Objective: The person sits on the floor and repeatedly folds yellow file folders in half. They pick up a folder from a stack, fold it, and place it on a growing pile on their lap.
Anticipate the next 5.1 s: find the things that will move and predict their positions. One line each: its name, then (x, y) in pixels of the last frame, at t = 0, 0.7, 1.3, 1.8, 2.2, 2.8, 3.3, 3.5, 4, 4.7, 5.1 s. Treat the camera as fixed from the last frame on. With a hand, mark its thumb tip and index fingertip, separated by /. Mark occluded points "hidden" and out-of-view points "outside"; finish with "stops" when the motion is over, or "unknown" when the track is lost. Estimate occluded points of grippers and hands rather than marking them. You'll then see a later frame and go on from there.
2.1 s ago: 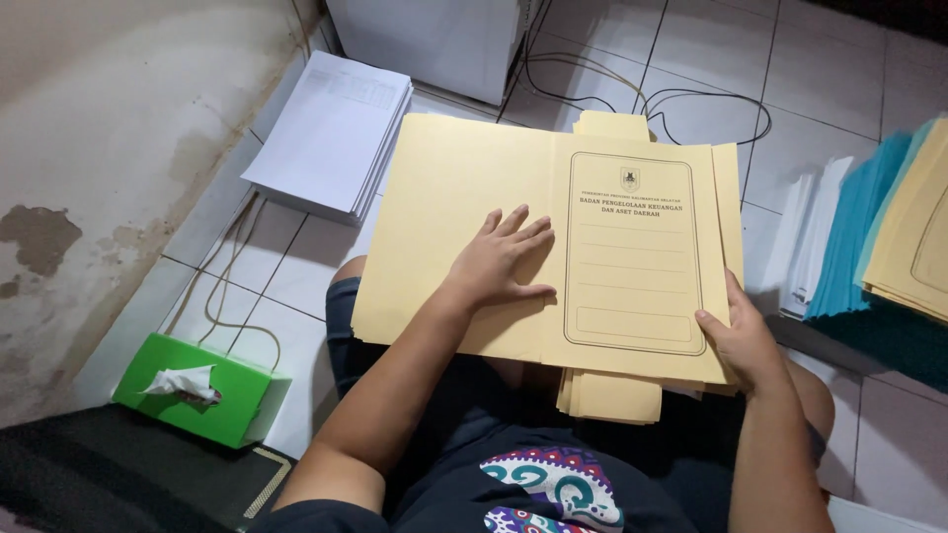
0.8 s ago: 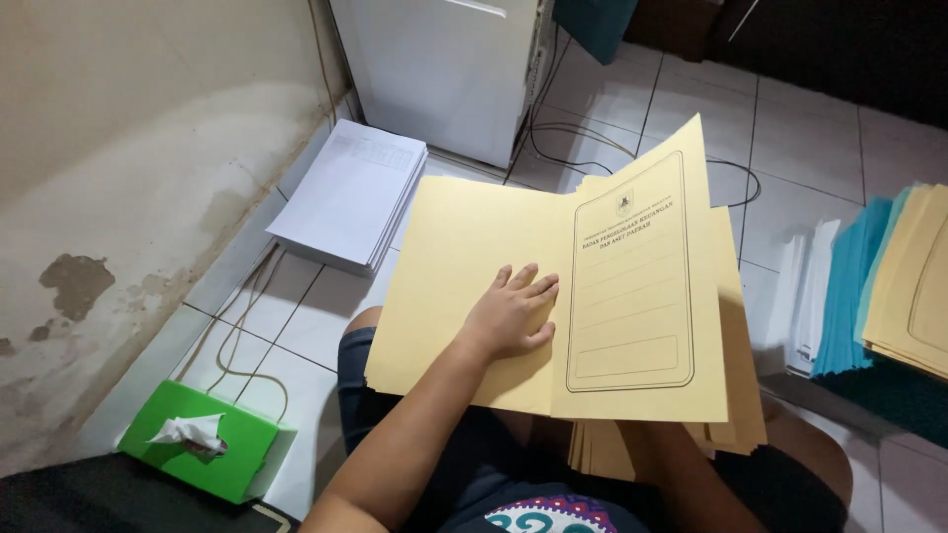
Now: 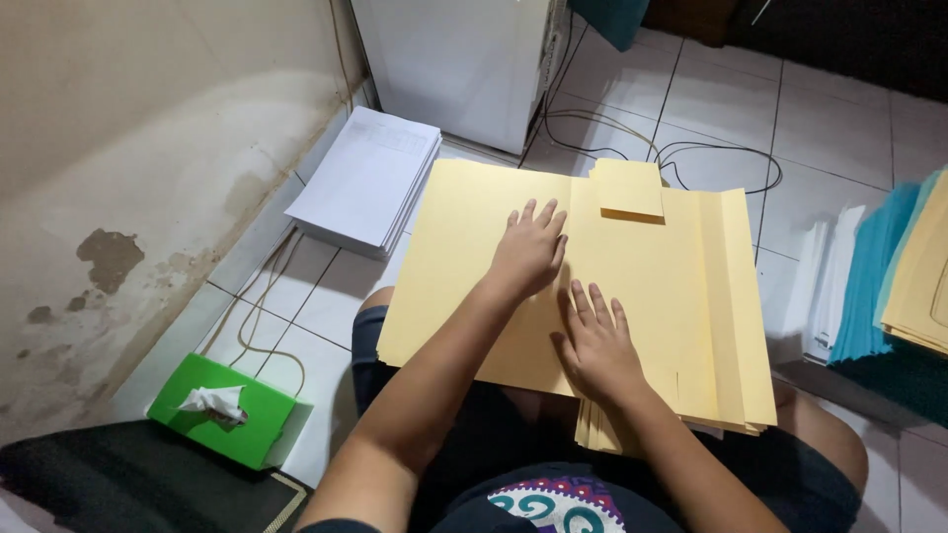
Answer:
left hand: (566, 241)/(565, 216) (542, 239)/(545, 206) (589, 256)/(590, 225) (613, 263)/(594, 222) (621, 268)/(615, 233) (652, 206)/(659, 183) (646, 202)/(636, 178) (645, 199)/(634, 176) (603, 208)/(589, 183) (569, 240)/(565, 211) (572, 237)/(567, 210)
right hand: (551, 334)/(559, 293) (553, 226)/(564, 196) (642, 366)/(667, 411) (598, 364)/(629, 323) (629, 350)/(678, 320) (623, 356)/(678, 316) (679, 285)/(718, 262) (680, 225)/(707, 206) (671, 291)/(707, 266) (638, 321)/(666, 283) (571, 202)/(601, 176)

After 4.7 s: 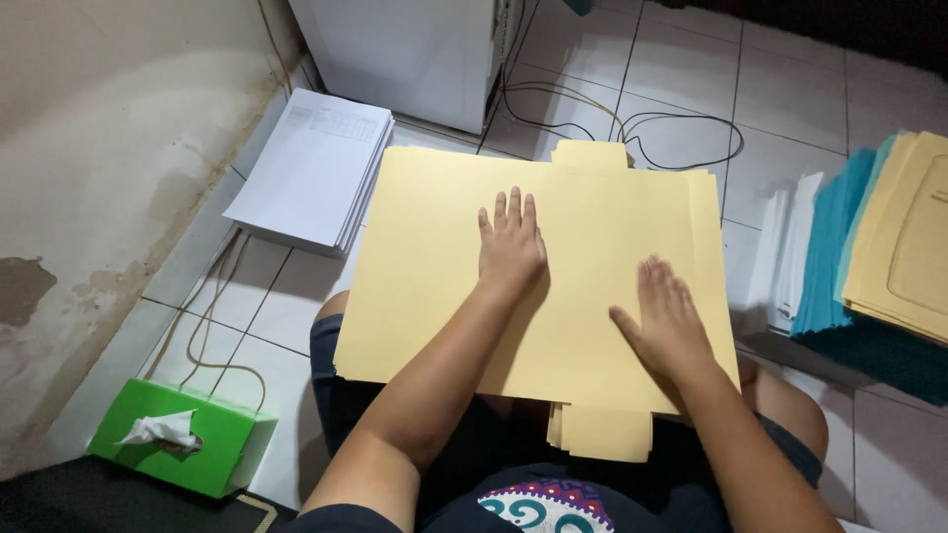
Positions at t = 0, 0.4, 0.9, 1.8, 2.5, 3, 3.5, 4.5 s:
yellow file folder: (907, 237) (907, 237) (907, 237) (907, 237) outside outside (944, 254) (616, 286)
left hand: (534, 231)/(529, 200) (537, 228)/(531, 198) (531, 224)/(524, 194) (657, 258)/(651, 225) (827, 305)/(841, 274) (879, 292)/(855, 287) (734, 280)/(758, 264) (536, 311)/(530, 255)
right hand: (608, 313)/(635, 270) (535, 190)/(564, 160) (626, 245)/(669, 224) (763, 310)/(772, 293) (891, 351)/(933, 325) (894, 346)/(934, 324) (913, 380)/(914, 356) (676, 349)/(701, 300)

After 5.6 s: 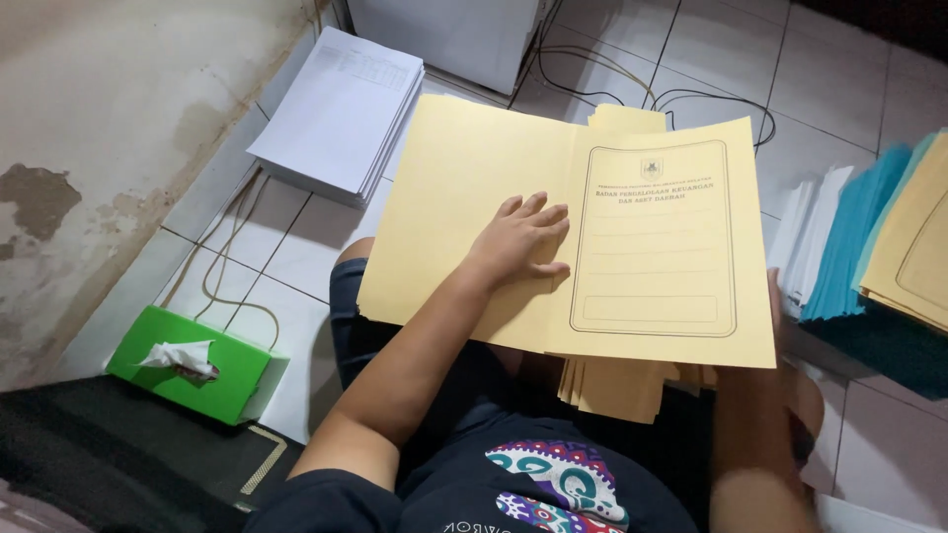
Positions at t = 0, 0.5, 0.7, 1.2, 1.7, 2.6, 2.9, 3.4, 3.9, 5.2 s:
yellow file folder: (664, 244) (632, 238) (578, 254) (581, 249) (572, 243) (577, 240) (578, 244) (579, 241) (580, 246) (556, 243)
left hand: (565, 271)/(564, 227) (552, 225)/(563, 190) (422, 176)/(458, 124) (567, 198)/(568, 168) (552, 191)/(551, 161) (579, 197)/(579, 170) (591, 206)/(580, 173) (592, 206)/(580, 170) (590, 204)/(569, 173) (638, 239)/(647, 222)
right hand: (775, 266)/(712, 253) (569, 293)/(575, 256) (546, 306)/(559, 256) (548, 305)/(558, 258) (558, 168)/(569, 137) (626, 318)/(637, 331) (604, 353)/(608, 352) (610, 333)/(627, 329) (598, 325)/(623, 288) (690, 287)/(714, 255)

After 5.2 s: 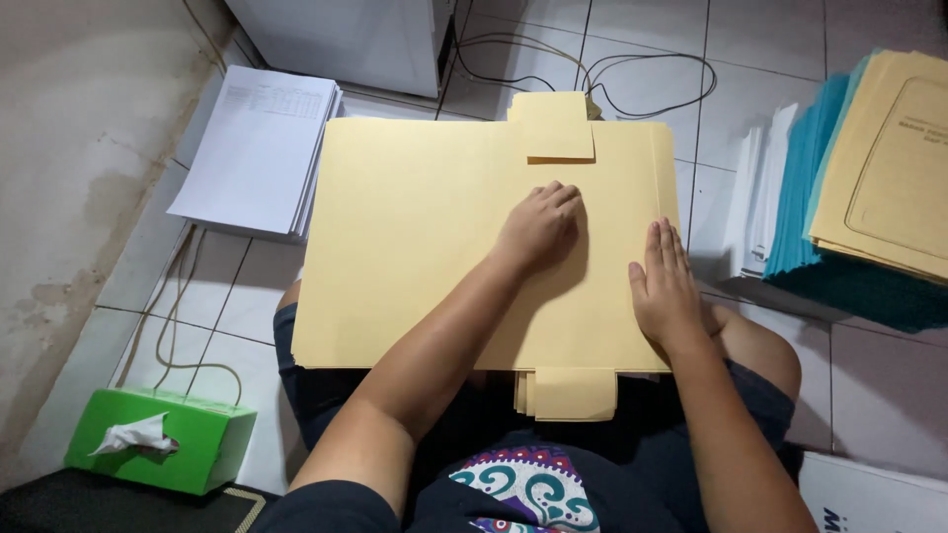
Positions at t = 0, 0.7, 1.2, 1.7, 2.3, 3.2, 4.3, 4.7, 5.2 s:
yellow file folder: (892, 163) (892, 163) (892, 163) (892, 163) (892, 163) outside (717, 170) (570, 237) (578, 238)
left hand: (572, 224)/(579, 204) (559, 149)/(551, 121) (537, 135)/(522, 113) (481, 137)/(453, 104) (429, 186)/(395, 144) (739, 221)/(743, 208) (527, 271)/(558, 240) (469, 253)/(470, 222) (484, 284)/(482, 229)
right hand: (631, 265)/(651, 227) (569, 175)/(579, 143) (584, 149)/(607, 123) (665, 209)/(682, 184) (636, 196)/(661, 169) (849, 293)/(913, 255) (726, 299)/(794, 274) (632, 294)/(647, 246) (641, 296)/(667, 249)

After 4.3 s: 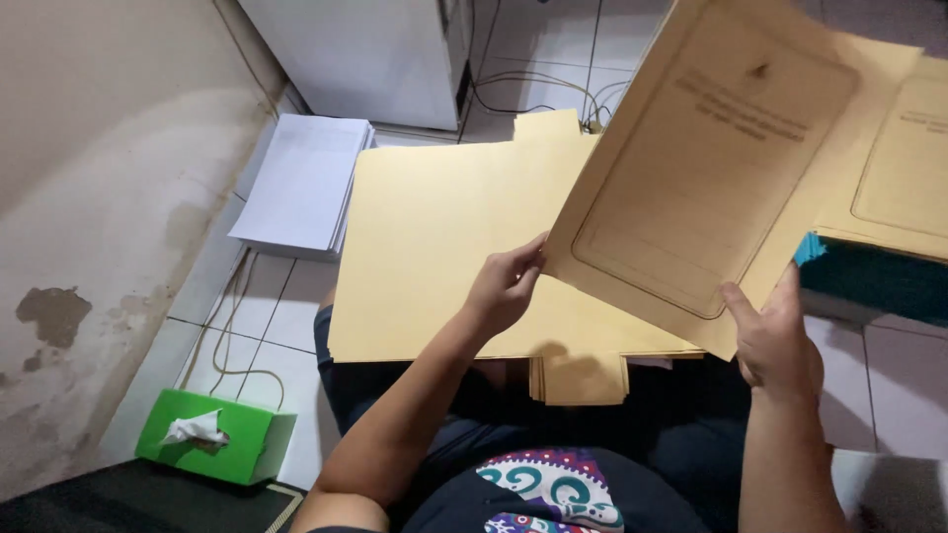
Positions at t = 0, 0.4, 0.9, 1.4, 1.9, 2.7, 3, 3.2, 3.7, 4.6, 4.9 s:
yellow file folder: (711, 170) (583, 244) (591, 245) (590, 246) (589, 244) (602, 219) (528, 233) (514, 240) (524, 249) (516, 257) (511, 257)
left hand: (535, 262)/(561, 234) (487, 257)/(487, 230) (500, 283)/(497, 235) (501, 292)/(501, 242) (501, 293)/(499, 245) (495, 261)/(506, 238) (427, 214)/(443, 190) (252, 202)/(297, 170) (511, 180)/(505, 158) (526, 192)/(506, 162) (527, 193)/(504, 161)
right hand: (724, 283)/(791, 258) (639, 287)/(652, 244) (648, 289)/(672, 246) (659, 285)/(670, 249) (664, 283)/(672, 255) (543, 245)/(556, 234) (506, 297)/(511, 255) (494, 305)/(500, 254) (508, 295)/(502, 255) (623, 193)/(633, 166) (631, 217)/(641, 189)

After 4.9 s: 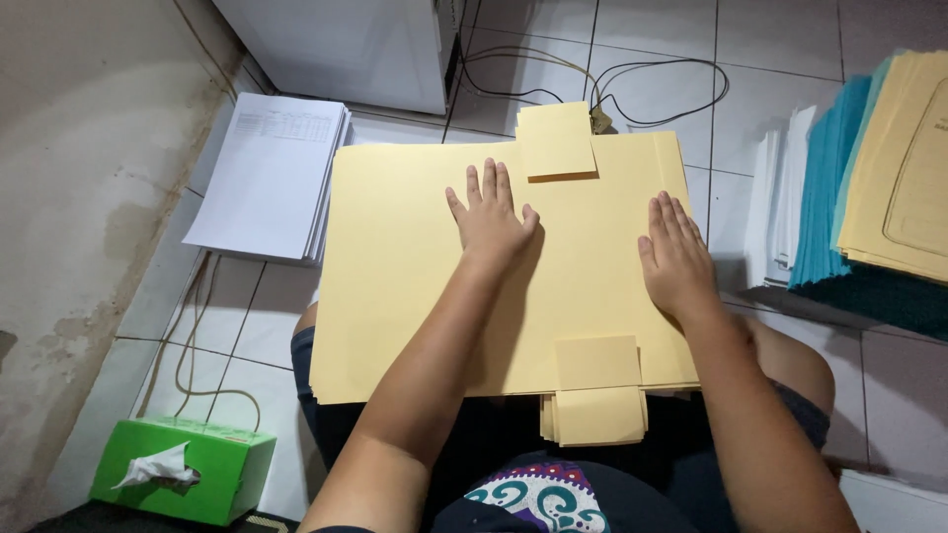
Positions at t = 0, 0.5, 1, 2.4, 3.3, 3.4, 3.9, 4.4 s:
yellow file folder: (504, 266) (506, 265) (504, 268) (516, 265) (526, 265) (523, 268) (504, 265) (512, 268)
left hand: (528, 210)/(501, 169) (543, 208)/(511, 169) (545, 209)/(516, 171) (536, 225)/(525, 184) (518, 207)/(503, 171) (517, 207)/(502, 170) (548, 253)/(538, 211) (525, 167)/(510, 144)
right hand: (642, 238)/(652, 203) (628, 174)/(636, 144) (623, 152)/(631, 132) (545, 335)/(559, 270) (514, 153)/(535, 131) (543, 147)/(565, 122) (636, 257)/(661, 219) (642, 258)/(665, 222)

